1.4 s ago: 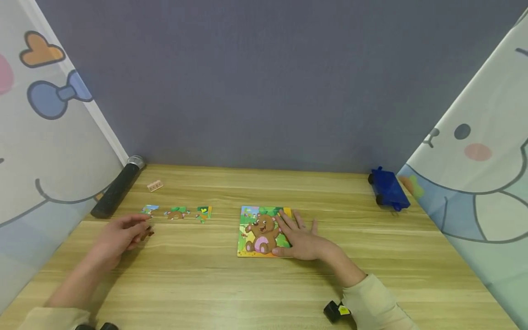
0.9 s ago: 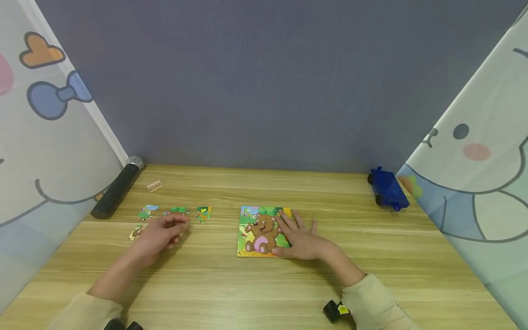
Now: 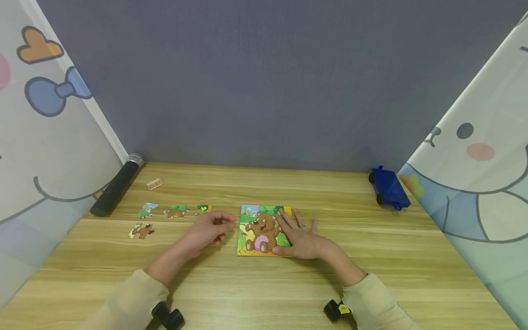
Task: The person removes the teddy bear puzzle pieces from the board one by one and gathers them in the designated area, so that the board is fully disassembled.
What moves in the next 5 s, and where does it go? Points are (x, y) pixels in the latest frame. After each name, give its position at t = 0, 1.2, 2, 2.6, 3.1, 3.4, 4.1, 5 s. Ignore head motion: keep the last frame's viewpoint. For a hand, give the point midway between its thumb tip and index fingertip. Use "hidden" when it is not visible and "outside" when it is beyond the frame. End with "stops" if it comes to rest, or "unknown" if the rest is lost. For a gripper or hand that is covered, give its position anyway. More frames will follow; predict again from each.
brown bear torso puzzle piece: (266, 229) (266, 229) (268, 230) (267, 226) (262, 226) (253, 224) (221, 227) (188, 232)
left hand: (231, 228) (262, 228) (262, 229) (260, 225) (254, 224) (246, 224) (213, 224) (178, 230)

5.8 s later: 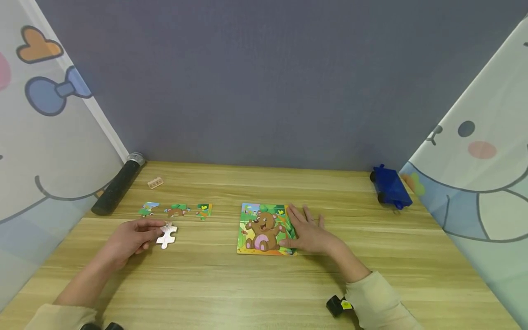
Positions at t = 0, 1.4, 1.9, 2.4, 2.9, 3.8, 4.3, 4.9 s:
left hand: (158, 232) (205, 227) (239, 232) (257, 230) (269, 228) (275, 228) (274, 226) (273, 223)

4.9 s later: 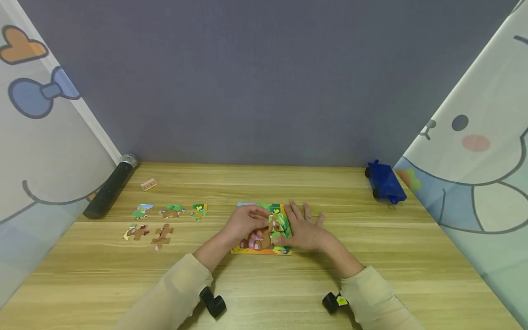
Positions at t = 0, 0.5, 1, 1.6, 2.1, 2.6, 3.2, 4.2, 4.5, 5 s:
bear paw and leaves puzzle piece: (277, 224) (274, 222) (247, 224) (228, 228) (210, 229) (199, 230) (197, 231) (193, 230) stops
left hand: (269, 222) (266, 221) (239, 222) (217, 228) (198, 228) (189, 228) (187, 225) (237, 239) (241, 241) (242, 241)

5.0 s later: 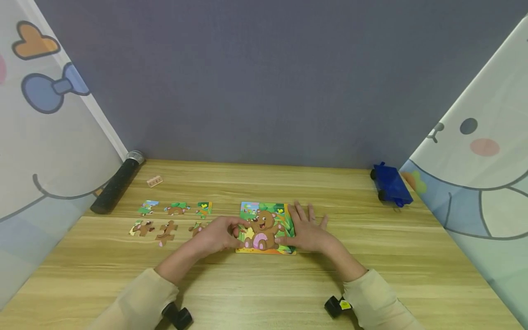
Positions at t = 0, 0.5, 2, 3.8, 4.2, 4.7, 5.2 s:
yellow corner puzzle piece with bear foot: (249, 238) (251, 237) (218, 231) (129, 252) stops
left hand: (246, 240) (246, 238) (213, 228) (123, 249) (119, 244) (159, 233) (197, 232)

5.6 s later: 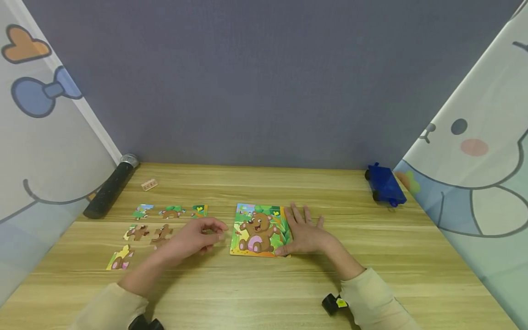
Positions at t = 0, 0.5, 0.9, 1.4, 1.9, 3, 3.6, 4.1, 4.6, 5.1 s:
pink and brown bear belly puzzle piece: (260, 244) (260, 244) (260, 244) (262, 243) (261, 243) (234, 242) (203, 247) (178, 251) (160, 258) (155, 257)
left hand: (222, 238) (250, 245) (257, 246) (256, 243) (254, 243) (224, 241) (192, 245) (166, 251) (150, 255) (147, 254)

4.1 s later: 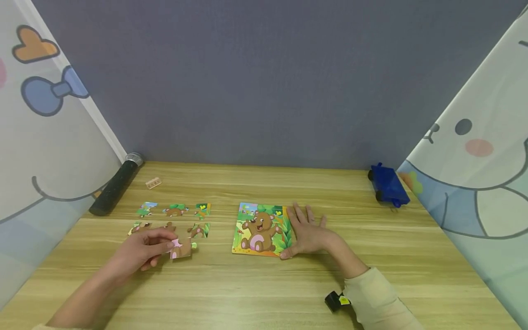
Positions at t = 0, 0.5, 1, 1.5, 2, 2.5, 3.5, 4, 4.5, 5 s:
pink and brown bear belly puzzle piece: (182, 248) (163, 255) (159, 254) stops
left hand: (169, 248) (153, 252) (151, 251) (175, 243) (215, 242) (246, 243) (276, 243) (278, 243) (278, 238) (273, 233)

